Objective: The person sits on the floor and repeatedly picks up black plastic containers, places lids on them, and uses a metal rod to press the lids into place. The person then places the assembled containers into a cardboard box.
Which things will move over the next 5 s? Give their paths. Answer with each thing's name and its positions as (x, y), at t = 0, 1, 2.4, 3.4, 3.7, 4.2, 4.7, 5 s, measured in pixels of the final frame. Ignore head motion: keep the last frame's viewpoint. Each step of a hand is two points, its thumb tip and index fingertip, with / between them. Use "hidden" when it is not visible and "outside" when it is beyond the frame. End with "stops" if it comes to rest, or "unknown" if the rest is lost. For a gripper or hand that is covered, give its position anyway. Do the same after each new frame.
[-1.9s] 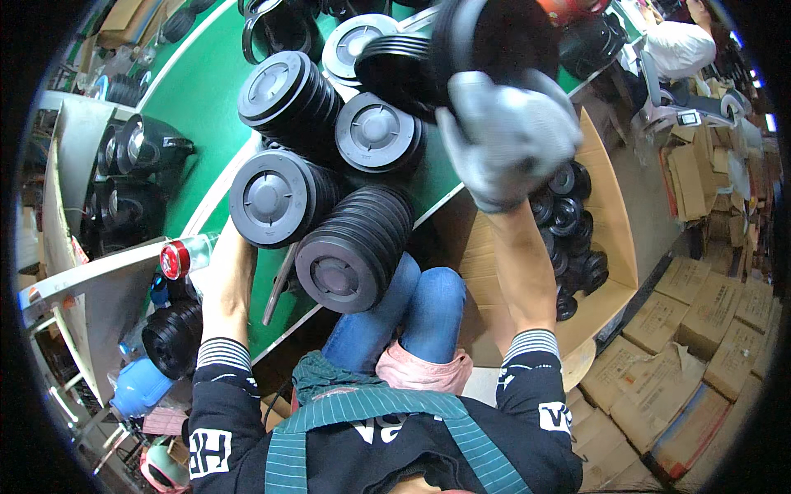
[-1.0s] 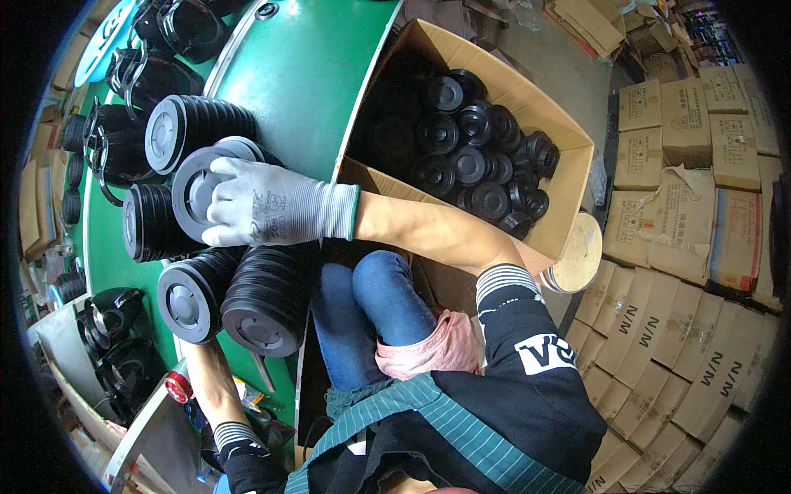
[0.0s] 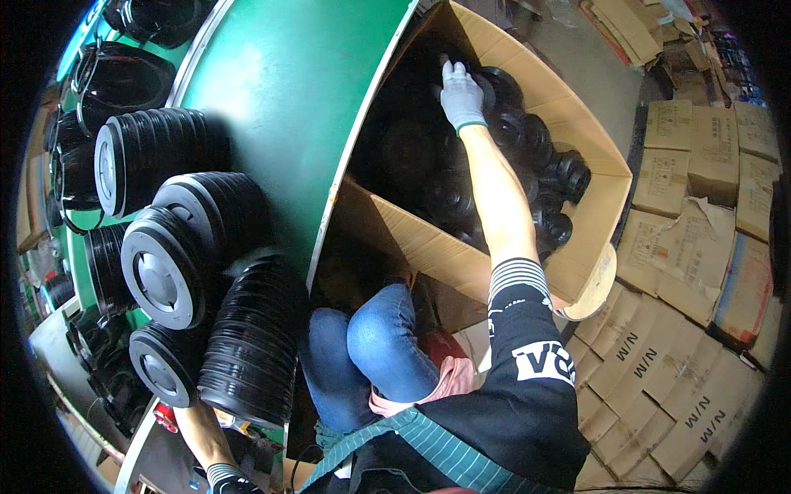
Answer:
stack of black lids: (171, 267) (167, 270) (168, 193) (153, 241) stops
left hand: (182, 338)/(178, 340) (141, 286)/(153, 268) (146, 226)/(138, 186) (88, 330)/(67, 295) (118, 396)/(103, 374) (134, 399)/(119, 379) (155, 385)/(132, 381) (156, 389)/(134, 385)
right hand: (440, 79)/(446, 59) (146, 266)/(137, 193) (195, 149)/(197, 111) (476, 188)/(481, 185) (485, 151)/(490, 150) (387, 172)/(401, 154) (471, 140)/(477, 145) (487, 156)/(489, 173)

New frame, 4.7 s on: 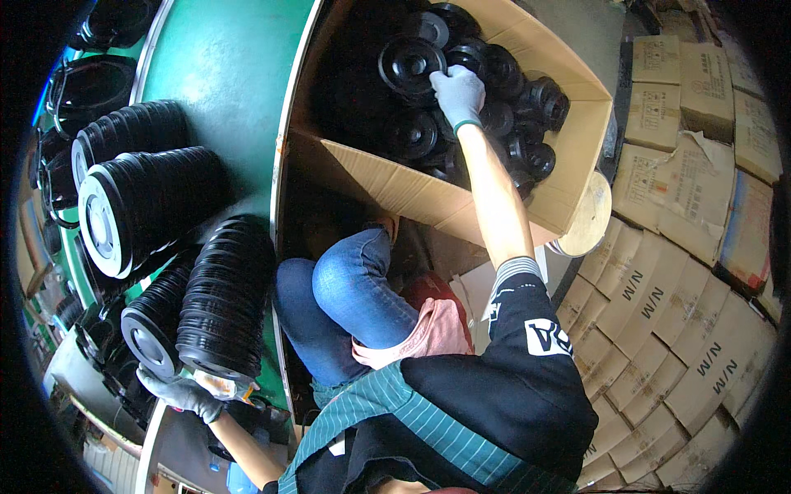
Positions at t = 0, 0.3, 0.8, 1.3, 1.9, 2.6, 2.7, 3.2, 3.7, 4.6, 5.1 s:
stack of black lids: hidden hidden hidden hidden (425, 78) (432, 63) (436, 67) (432, 68) outside (209, 112) (209, 112)
left hand: (156, 364)/(136, 365) (159, 369)/(139, 369) (153, 352)/(135, 344) (157, 356)/(144, 351) (151, 357)/(139, 350) (158, 373)/(148, 362) (159, 371)/(148, 361) (169, 358)/(156, 349) (168, 363)/(152, 356) (159, 368)/(147, 356) (156, 366)/(145, 353)
right hand: (431, 77)/(440, 82) (453, 92)/(459, 109) (423, 140)/(426, 150) (474, 122)/(475, 132) (433, 79)/(434, 92) (432, 64)/(421, 78) (434, 69)/(418, 83) (427, 78)/(416, 81) (327, 38)/outside (257, 151)/(230, 128) (208, 118)/(201, 107)

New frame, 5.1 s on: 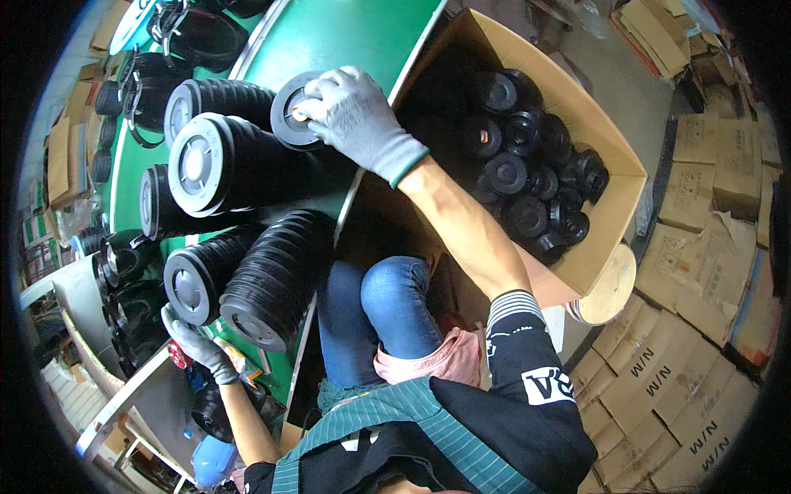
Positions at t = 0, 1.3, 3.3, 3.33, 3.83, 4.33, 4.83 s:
left hand: (173, 321)/(166, 306) (186, 307)/(179, 298) (181, 318)/(175, 306) (179, 319)/(176, 306) (187, 317)/(180, 305) (187, 319)/(178, 308) (190, 315)/(181, 299)
right hand: (311, 119)/(307, 107) (506, 107)/(509, 108) (477, 136)/(485, 138) (475, 137)/(483, 139) (482, 129)/(491, 137) (549, 71)/(556, 65) (508, 101)/(508, 85)

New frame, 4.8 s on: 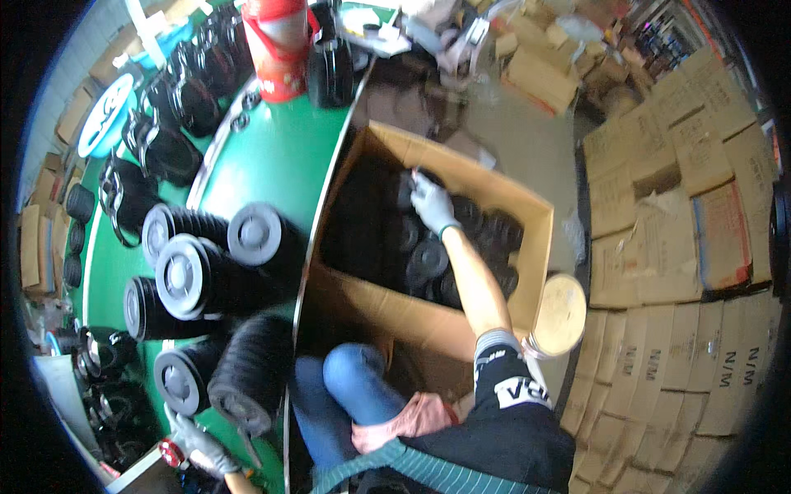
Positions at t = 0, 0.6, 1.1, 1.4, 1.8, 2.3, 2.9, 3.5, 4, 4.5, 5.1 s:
short stack of black lids: hidden (439, 217) (439, 217) (434, 223) (385, 190) (255, 230) stops
small bunch of black lids: hidden hidden hidden hidden hidden hidden (503, 230) (503, 230) (510, 223) (510, 228) (492, 209)
left hand: (177, 415)/(166, 402) (175, 422)/(167, 413) (187, 430)/(174, 421) (194, 439)/(180, 428) (188, 426)/(174, 415) (193, 424)/(180, 409) (176, 421)/(168, 410) (176, 430)/(167, 426) (176, 429)/(169, 423) (171, 438)/(164, 431) (174, 438)/(166, 431)
right hand: (415, 195)/(413, 181) (495, 117)/(484, 137) (438, 214)/(461, 193) (438, 228)/(452, 218) (398, 204)/(410, 183) (293, 260)/(261, 235) (387, 194)/(402, 186) (437, 231)/(447, 223) (499, 232)/(500, 224) (513, 237)/(517, 218) (494, 223)/(502, 198)

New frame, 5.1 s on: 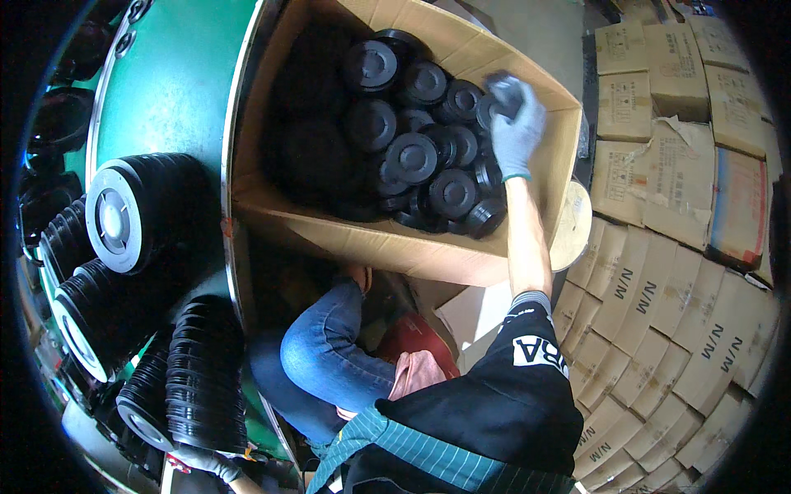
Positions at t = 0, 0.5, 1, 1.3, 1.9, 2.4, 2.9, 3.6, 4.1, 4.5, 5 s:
small bunch of black lids: (504, 95) (423, 83) (452, 113) (439, 124) hidden hidden hidden hidden hidden hidden hidden
stack of black lids: (412, 158) (412, 158) (412, 158) (412, 158) (401, 159) (403, 175) (232, 168) (95, 217) (90, 243) stops
black thermos jug: (81, 381) (81, 381) (81, 381) (81, 381) (81, 381) (81, 381) (81, 381) (81, 381) (83, 379) hidden outside
left hand: (177, 434)/(168, 428) (186, 436)/(177, 431) (173, 427)/(163, 420) (202, 448)/(191, 443) (203, 447)/(191, 442) (189, 435)/(175, 426) (189, 456)/(172, 436) (121, 413)/(106, 402) (90, 377)/(76, 379) unknown
right hand: (503, 113)/(517, 82) (420, 76)/(406, 44) (461, 116)/(450, 80) (447, 145)/(456, 98) (409, 156)/(413, 118) (415, 179)/(413, 166) (313, 137)/(300, 102) (143, 112)/(166, 97) (272, 220)/(260, 150) unknown

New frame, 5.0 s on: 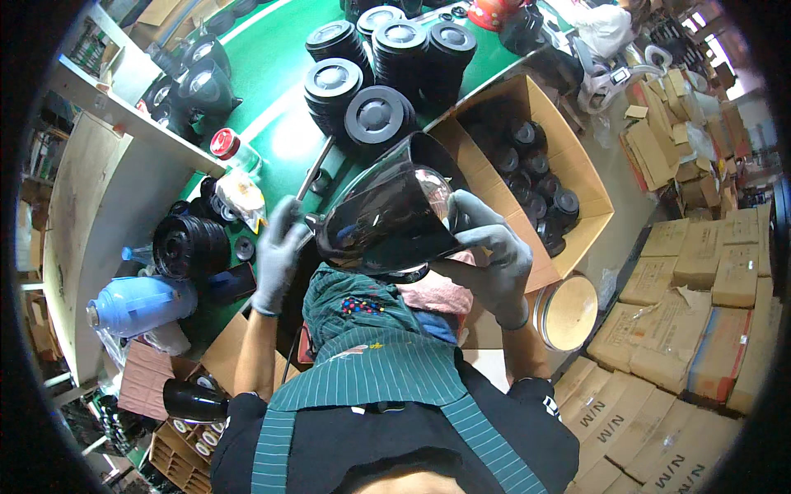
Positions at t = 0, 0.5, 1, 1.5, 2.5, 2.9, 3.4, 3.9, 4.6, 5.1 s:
black thermos jug: (389, 210) (334, 238) (325, 223) (336, 227) (368, 238) (366, 239) (367, 244) (372, 240) (374, 224) (483, 240)
black round lid: (374, 116) (374, 116) (381, 115) (389, 201) (434, 234) (434, 234) (441, 250) (446, 246) (455, 215) hidden
left hand: (300, 224)/(293, 199) (328, 267)/(325, 229) (315, 235)/(331, 217) (321, 225)/(343, 215) (336, 234)/(356, 214) (338, 249)/(349, 217) (332, 223)/(345, 209) (313, 209)/(338, 204) (280, 198)/(332, 189) (406, 248)/(434, 189)
right hand: (431, 268)/(456, 237) (390, 293)/(373, 259) (376, 146)/(371, 97) (391, 253)/(386, 174) (426, 292)/(441, 209) (431, 285)/(440, 208) (439, 278)/(473, 195) (444, 275)/(460, 188) (463, 196)/(441, 166) (454, 229)/(487, 193)

